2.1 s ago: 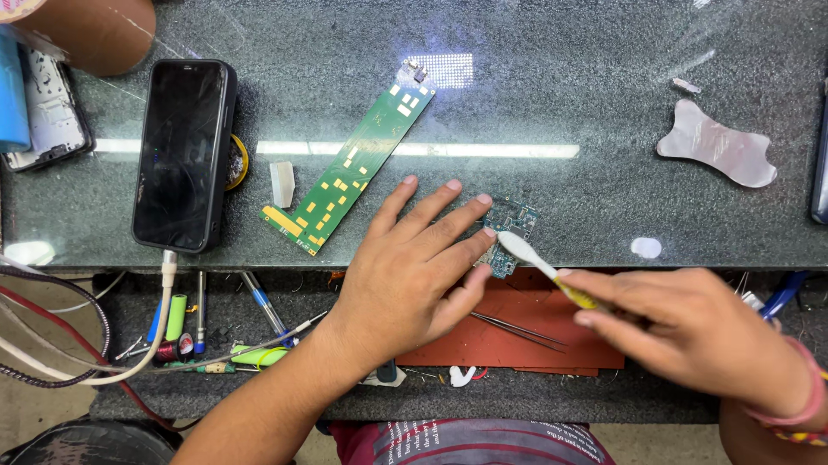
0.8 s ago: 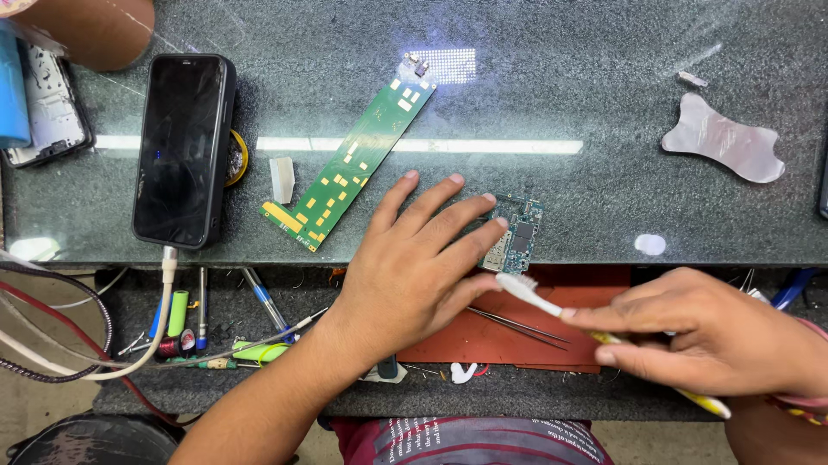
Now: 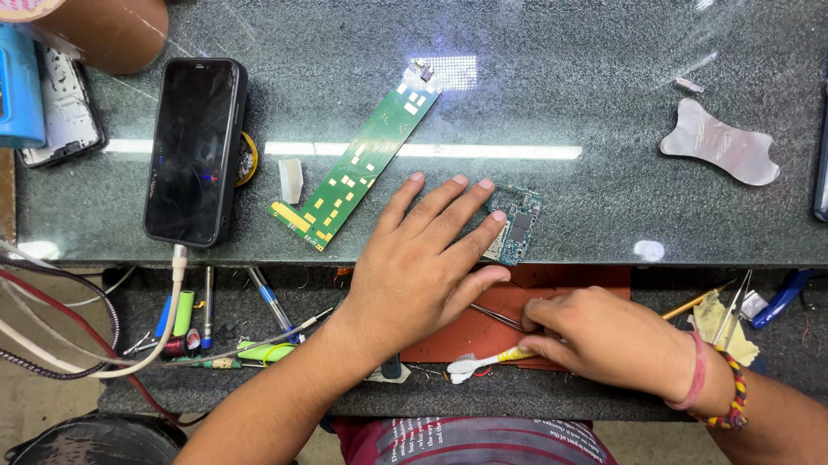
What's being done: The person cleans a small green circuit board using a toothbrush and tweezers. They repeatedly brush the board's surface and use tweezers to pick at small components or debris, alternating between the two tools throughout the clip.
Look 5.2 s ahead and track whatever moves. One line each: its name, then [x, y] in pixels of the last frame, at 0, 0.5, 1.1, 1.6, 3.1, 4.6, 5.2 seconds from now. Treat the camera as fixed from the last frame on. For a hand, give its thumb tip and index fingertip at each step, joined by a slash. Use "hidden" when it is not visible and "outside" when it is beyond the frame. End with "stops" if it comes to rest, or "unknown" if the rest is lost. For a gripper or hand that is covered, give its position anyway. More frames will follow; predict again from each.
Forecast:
white and yellow toothbrush: [523, 351] [534, 366] stops
metal tweezers: [507, 320] [520, 339] [624, 313] [581, 296] [623, 254] stops
left hand: [503, 277]/[498, 219] [501, 274]/[494, 219] [499, 273]/[495, 224] [500, 272]/[496, 226] [479, 273]/[491, 231] [493, 257]/[499, 227] [495, 262]/[501, 230]
right hand: [527, 351]/[533, 332] [544, 345]/[546, 333] [576, 323]/[608, 327] [548, 290]/[578, 297] [590, 257]/[618, 251] [584, 273]/[607, 267] [589, 276]/[615, 275]

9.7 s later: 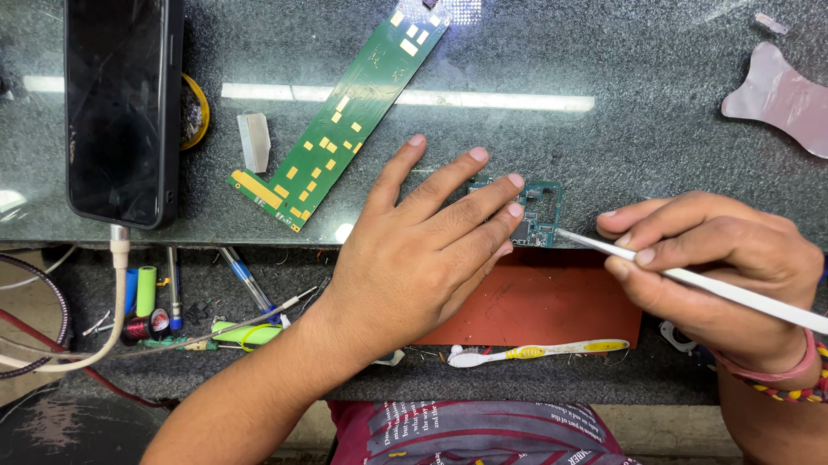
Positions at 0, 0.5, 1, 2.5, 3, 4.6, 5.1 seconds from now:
small blue-green circuit board: [525, 213] [526, 215] [527, 216] [528, 217] [527, 217] [509, 218] [510, 218]
metal tweezers: [696, 280] [695, 276] [694, 274] [687, 275] [684, 275] [656, 281] [658, 277]
right hand: [614, 264]/[648, 265] [614, 256]/[649, 256] [614, 256]/[646, 257] [611, 259]/[638, 256] [613, 255]/[642, 251] [590, 263]/[621, 256] [591, 260]/[623, 250]

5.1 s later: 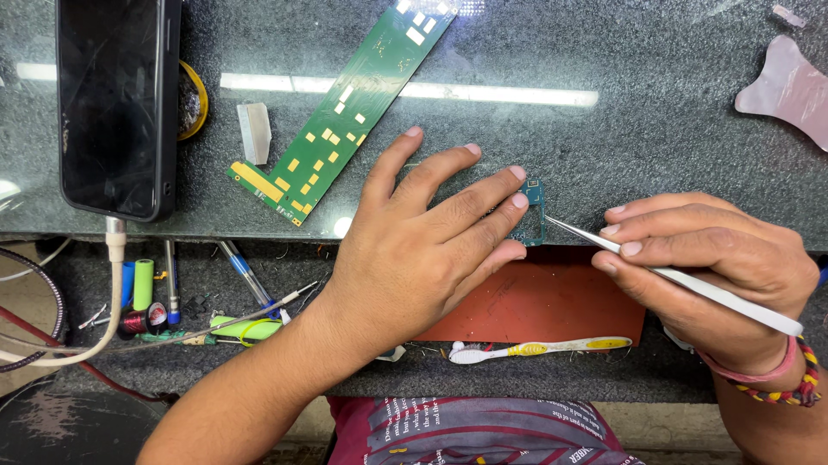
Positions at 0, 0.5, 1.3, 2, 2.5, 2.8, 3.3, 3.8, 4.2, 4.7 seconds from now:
small blue-green circuit board: [517, 213] [517, 213] [513, 213] [514, 195] [517, 193] [509, 193] [527, 192] [528, 184] [512, 180] [526, 189]
white and yellow toothbrush: [540, 347] [540, 347] [540, 347] [540, 347] [564, 363] [626, 316] [603, 252] [592, 255] [592, 244] [602, 242]
metal tweezers: [674, 275] [669, 273] [707, 285] [556, 301] [558, 320] stops
left hand: [515, 255]/[517, 204] [515, 255]/[516, 204] [519, 257]/[519, 184] [510, 268]/[486, 190] [511, 271]/[484, 204] [513, 259]/[481, 211] [533, 259]/[501, 218] stops
right hand: [599, 257]/[633, 247] [597, 256]/[627, 248] [667, 284]/[664, 270] [552, 338]/[555, 309] [588, 374]/[556, 348] [667, 325]/[632, 290] [638, 297]/[609, 248] [622, 315]/[585, 245] [619, 313]/[584, 238] [610, 285]/[598, 229]

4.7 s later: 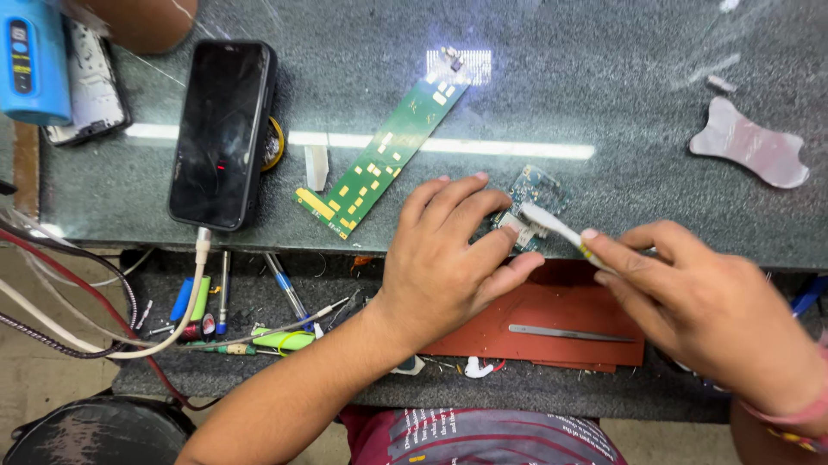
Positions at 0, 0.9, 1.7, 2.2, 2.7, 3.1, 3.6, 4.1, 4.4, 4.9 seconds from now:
small blue-green circuit board: [529, 207] [531, 224] [518, 234] [528, 231] [532, 221] [529, 221] [525, 216] [520, 215] [528, 214] [530, 217]
white and yellow toothbrush: [593, 252] [596, 234] [576, 342] [588, 363] stops
metal tweezers: [569, 333] [569, 333] [569, 333] [571, 343] [726, 298] [665, 261] [632, 279] [655, 288] [666, 289] [656, 287]
left hand: [535, 261]/[512, 230] [496, 236]/[512, 172] [491, 231]/[519, 168] [523, 278]/[533, 188] [506, 263]/[531, 207] [506, 268]/[529, 210] [515, 256]/[524, 196] [520, 263]/[501, 185] [523, 261]/[507, 194] [531, 256]/[520, 210]
right hand: [604, 292]/[589, 244] [646, 265]/[596, 239] [609, 359]/[580, 334] [591, 356]/[585, 329] [667, 314]/[694, 304] [604, 244]/[605, 236] [573, 248]/[591, 240] [591, 266]/[624, 265] [593, 264]/[630, 259] [587, 267]/[614, 265]

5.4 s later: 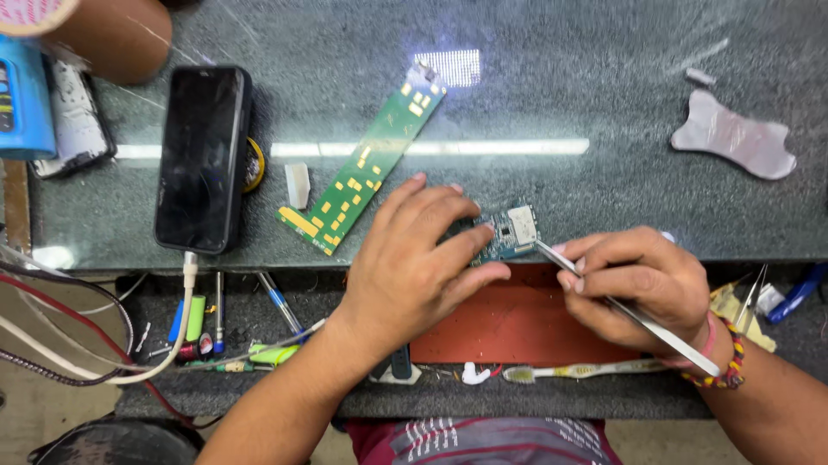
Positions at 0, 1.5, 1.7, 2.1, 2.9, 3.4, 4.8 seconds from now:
small blue-green circuit board: [498, 235] [497, 237] [499, 239] [496, 228] [486, 232] [476, 230] [479, 226]
white and yellow toothbrush: [589, 369] [575, 375] [573, 373] [575, 371] [576, 382] [583, 387] [579, 279]
metal tweezers: [626, 307] [551, 313] stops
left hand: [503, 278]/[486, 234] [500, 285]/[487, 225] [500, 287]/[487, 220] [481, 252]/[475, 217] [494, 277]/[481, 185] [486, 285]/[475, 188] [494, 278]/[464, 226]
right hand: [565, 282]/[586, 285] [557, 398]/[570, 372] [561, 390]/[566, 370] [568, 385]/[571, 367] [572, 393]/[578, 386] [583, 406]/[579, 390] [594, 298]/[564, 265]

